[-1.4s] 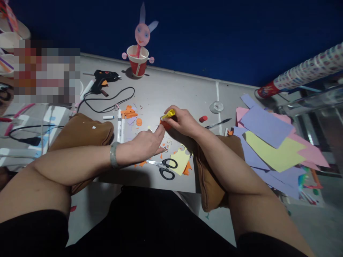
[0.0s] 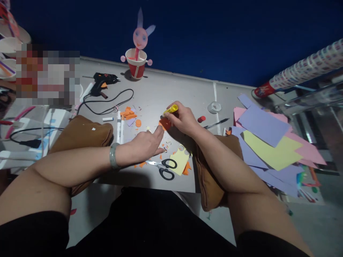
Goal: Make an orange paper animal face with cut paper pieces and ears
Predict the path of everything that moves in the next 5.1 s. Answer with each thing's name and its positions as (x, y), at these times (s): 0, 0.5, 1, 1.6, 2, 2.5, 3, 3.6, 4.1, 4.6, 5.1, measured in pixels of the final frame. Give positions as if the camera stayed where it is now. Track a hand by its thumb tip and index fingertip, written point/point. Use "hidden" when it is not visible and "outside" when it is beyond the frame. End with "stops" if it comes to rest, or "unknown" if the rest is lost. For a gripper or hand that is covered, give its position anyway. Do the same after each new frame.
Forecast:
yellow glue stick: (171, 110) (175, 118) (177, 116) (186, 106) (186, 100) (184, 103) stops
small yellow paper circle: hidden hidden hidden hidden hidden hidden hidden (148, 127) (154, 121) (162, 113) (166, 119)
left hand: (163, 149)/(160, 132) (163, 149)/(162, 131) (163, 148)/(161, 131) (163, 149)/(161, 131) (162, 150)/(160, 133) (163, 150)/(160, 132) (163, 150)/(160, 133) (171, 173)/(166, 171) (168, 166)/(166, 170) (173, 144)/(171, 147) (170, 117)/(167, 119)
right hand: (166, 113)/(169, 112) (169, 122)/(172, 119) (170, 121)/(174, 117) (176, 106)/(181, 102) (180, 97)/(182, 98) (181, 106)/(185, 101) (179, 110)/(184, 102) (151, 127)/(148, 129) (150, 126)/(150, 129) (162, 111)/(166, 112) (165, 115)/(170, 103)

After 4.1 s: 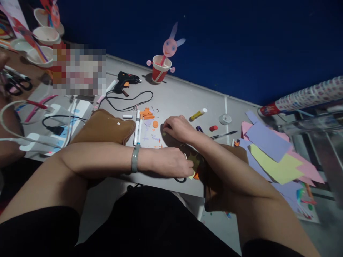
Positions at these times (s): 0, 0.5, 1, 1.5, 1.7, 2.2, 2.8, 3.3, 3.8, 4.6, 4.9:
small yellow paper circle: (173, 124) (184, 118) (189, 123) (189, 120) (189, 119) (188, 120) (188, 123) (187, 123) (180, 127) (177, 128) (176, 128)
left hand: (184, 168)/(181, 172) (194, 148)/(191, 151) (194, 122)/(188, 123) (194, 119)/(186, 125) (195, 119)/(186, 125) (187, 118)/(183, 123) (189, 121)/(186, 125) (186, 121)/(184, 124) (181, 149)/(180, 140) (178, 152)/(173, 140) (179, 152)/(173, 140)
right hand: (166, 128)/(165, 131) (184, 116)/(187, 117) (191, 119)/(193, 110) (192, 120)/(194, 105) (193, 119)/(194, 105) (190, 120)/(195, 106) (188, 123)/(189, 113) (185, 124)/(188, 125) (181, 126)/(182, 128) (178, 128)/(179, 130) (177, 128)/(179, 130)

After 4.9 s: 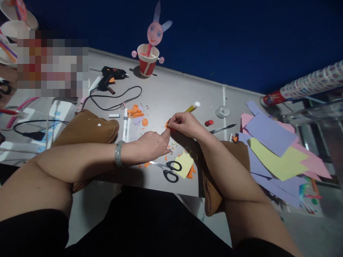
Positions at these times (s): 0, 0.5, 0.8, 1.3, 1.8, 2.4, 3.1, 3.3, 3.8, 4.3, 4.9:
small yellow paper circle: hidden hidden hidden hidden hidden (155, 132) (155, 131) (159, 129) (172, 123) (176, 120) (175, 121)
left hand: (170, 151)/(165, 138) (169, 151)/(165, 137) (169, 151)/(165, 138) (168, 151)/(168, 134) (167, 152)/(168, 134) (178, 173)/(173, 169) (176, 173)/(170, 172) (175, 173)/(170, 173) (178, 175)/(173, 174) (176, 120)/(174, 117) (172, 119)/(171, 122)
right hand: (168, 124)/(170, 127) (170, 125)/(171, 126) (170, 124)/(171, 125) (174, 129)/(169, 129) (176, 131)/(169, 130) (162, 128)/(160, 130) (157, 130)/(155, 132) (157, 130)/(155, 133) (173, 121)/(176, 124) (174, 118)/(181, 115) (172, 121)/(176, 115)

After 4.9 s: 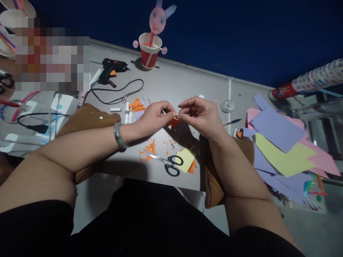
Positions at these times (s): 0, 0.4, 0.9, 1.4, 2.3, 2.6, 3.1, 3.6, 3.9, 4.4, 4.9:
left hand: (174, 113)/(174, 116) (175, 112)/(174, 115) (175, 112)/(173, 115) (173, 129)/(174, 127) (169, 146)/(170, 133) (169, 146)/(170, 132) (168, 146)/(170, 132) (169, 146)/(171, 131) (168, 146)/(172, 130) (167, 144)/(172, 129) (166, 142)/(170, 131)
right hand: (174, 115)/(179, 109) (173, 114)/(179, 117) (172, 112)/(179, 116) (179, 114)/(180, 117) (178, 119)/(178, 121) (178, 119)/(178, 120) (178, 119)/(179, 119) (183, 128)/(176, 122) (183, 130)/(176, 124) (184, 128)/(178, 124) (183, 125)/(178, 127)

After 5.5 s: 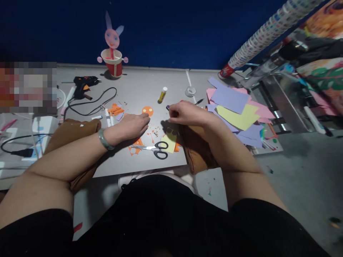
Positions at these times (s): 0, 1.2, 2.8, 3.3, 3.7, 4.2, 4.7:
right hand: (170, 120)/(171, 120) (174, 124)/(172, 126) (161, 124)/(159, 123) (160, 132)/(155, 132) (161, 133)/(156, 133) (156, 132)/(157, 135) (154, 133)/(155, 136)

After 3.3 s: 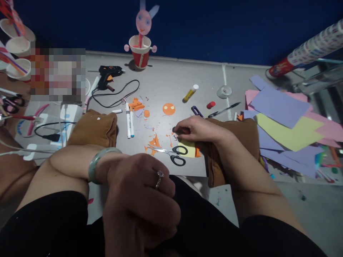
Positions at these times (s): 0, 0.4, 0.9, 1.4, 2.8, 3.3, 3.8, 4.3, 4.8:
orange paper scrap: (154, 143) (154, 143) (154, 143) (155, 148) (162, 134) (158, 133) (157, 131) (156, 129) hidden
right hand: (181, 135)/(174, 134) (181, 136)/(175, 136) (176, 135)/(176, 138) (175, 136)/(174, 139) (267, 77)/(255, 88) (198, 120)/(196, 121) (207, 134)/(204, 135) (203, 133)/(201, 136) (191, 122)/(193, 124)

